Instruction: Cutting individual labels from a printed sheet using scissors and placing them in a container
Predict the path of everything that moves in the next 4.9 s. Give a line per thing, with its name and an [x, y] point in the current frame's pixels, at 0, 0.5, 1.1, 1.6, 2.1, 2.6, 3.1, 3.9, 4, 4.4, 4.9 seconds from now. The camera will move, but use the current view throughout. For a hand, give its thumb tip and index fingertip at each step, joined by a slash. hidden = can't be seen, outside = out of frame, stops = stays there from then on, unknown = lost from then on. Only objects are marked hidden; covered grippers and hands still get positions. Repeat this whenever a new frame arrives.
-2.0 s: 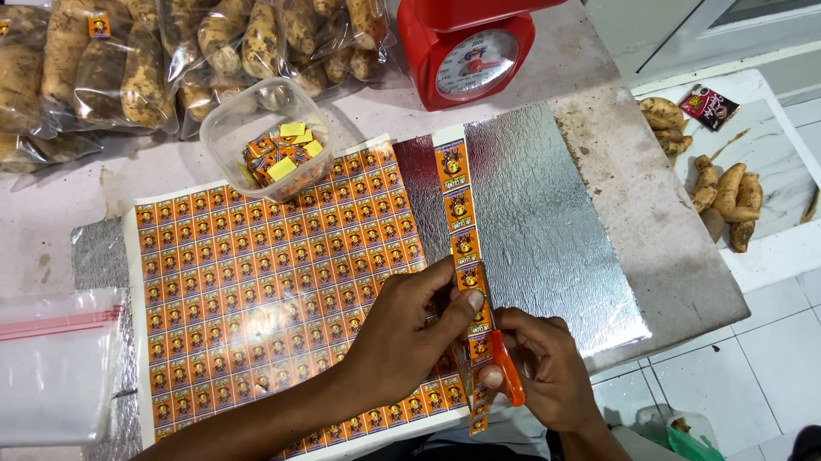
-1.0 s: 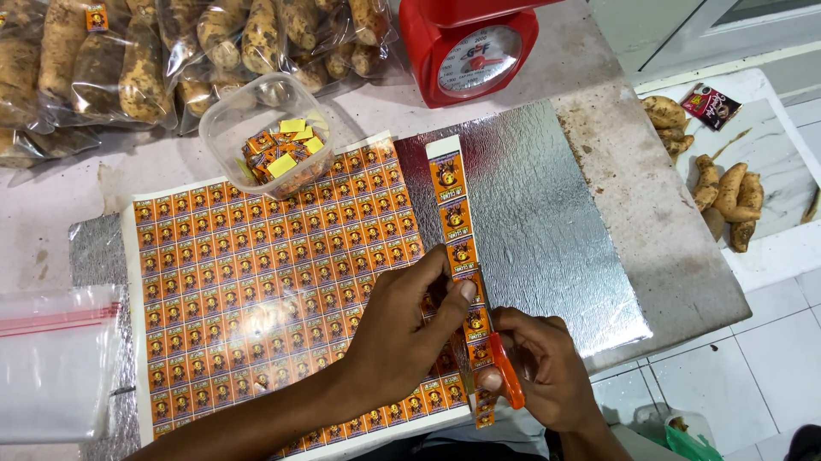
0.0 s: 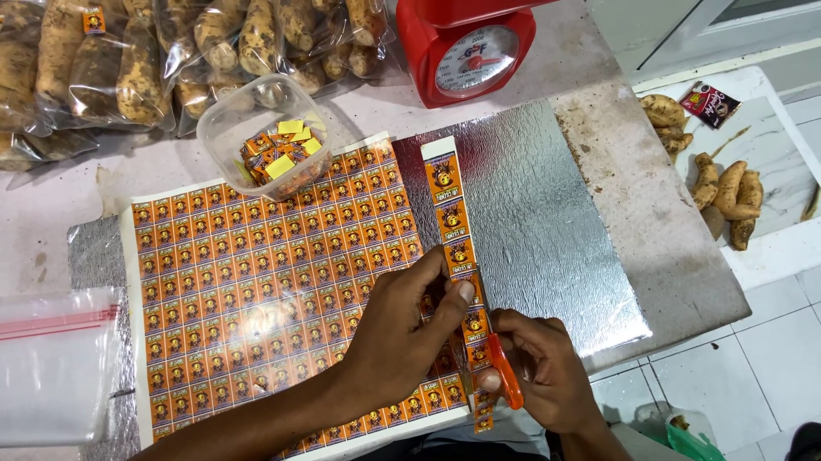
left hand: [470, 286]/[458, 304] [470, 284]/[455, 306] [472, 291]/[458, 309] [474, 290]/[462, 308] [476, 292]/[460, 310] [478, 295]/[462, 313] [476, 293]/[467, 307] [476, 293]/[462, 313] [475, 293]/[459, 314] [477, 293]/[459, 314] [481, 296]/[457, 321]

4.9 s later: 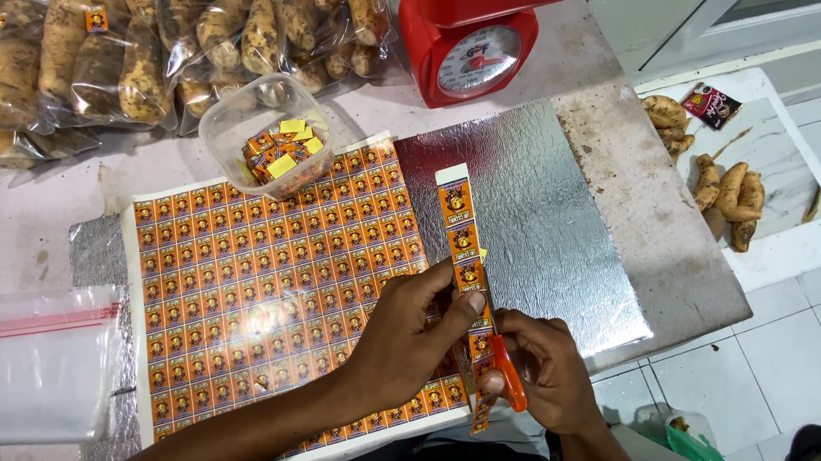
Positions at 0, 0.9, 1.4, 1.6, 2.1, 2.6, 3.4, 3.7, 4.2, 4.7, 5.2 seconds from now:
left hand: [483, 296]/[458, 321] [477, 289]/[448, 307] [475, 291]/[455, 310] [474, 291]/[458, 309] [476, 290]/[457, 309] [475, 288]/[454, 310] [476, 292]/[458, 313] [482, 299]/[461, 320] [472, 286]/[443, 307] stops

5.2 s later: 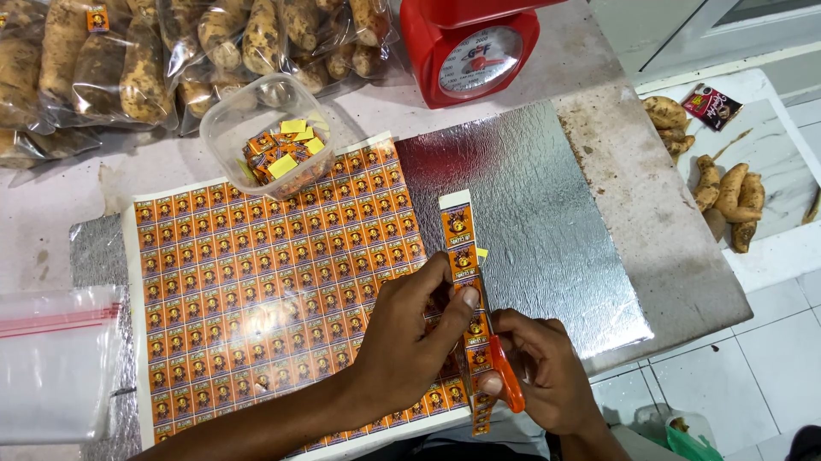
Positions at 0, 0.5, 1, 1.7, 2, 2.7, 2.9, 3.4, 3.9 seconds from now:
left hand: [474, 292]/[446, 312] [477, 294]/[448, 314] [477, 293]/[451, 315] [478, 292]/[448, 316] [482, 299]/[460, 318] [482, 298]/[470, 315] [481, 298]/[469, 316] [477, 292]/[450, 310] [478, 295]/[460, 316]

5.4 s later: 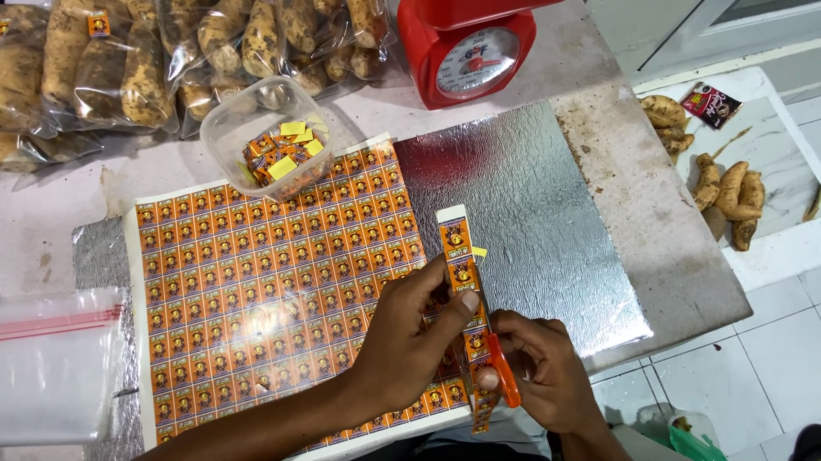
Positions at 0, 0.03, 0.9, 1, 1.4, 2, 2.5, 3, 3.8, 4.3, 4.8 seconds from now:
left hand: [476, 294]/[456, 316] [474, 293]/[454, 313] [472, 285]/[446, 311] [473, 288]/[445, 311] [473, 288]/[445, 311] [477, 292]/[455, 317] [476, 294]/[458, 315] [480, 296]/[467, 314] [481, 298]/[468, 319] [479, 297]/[482, 299] [473, 291]/[447, 315]

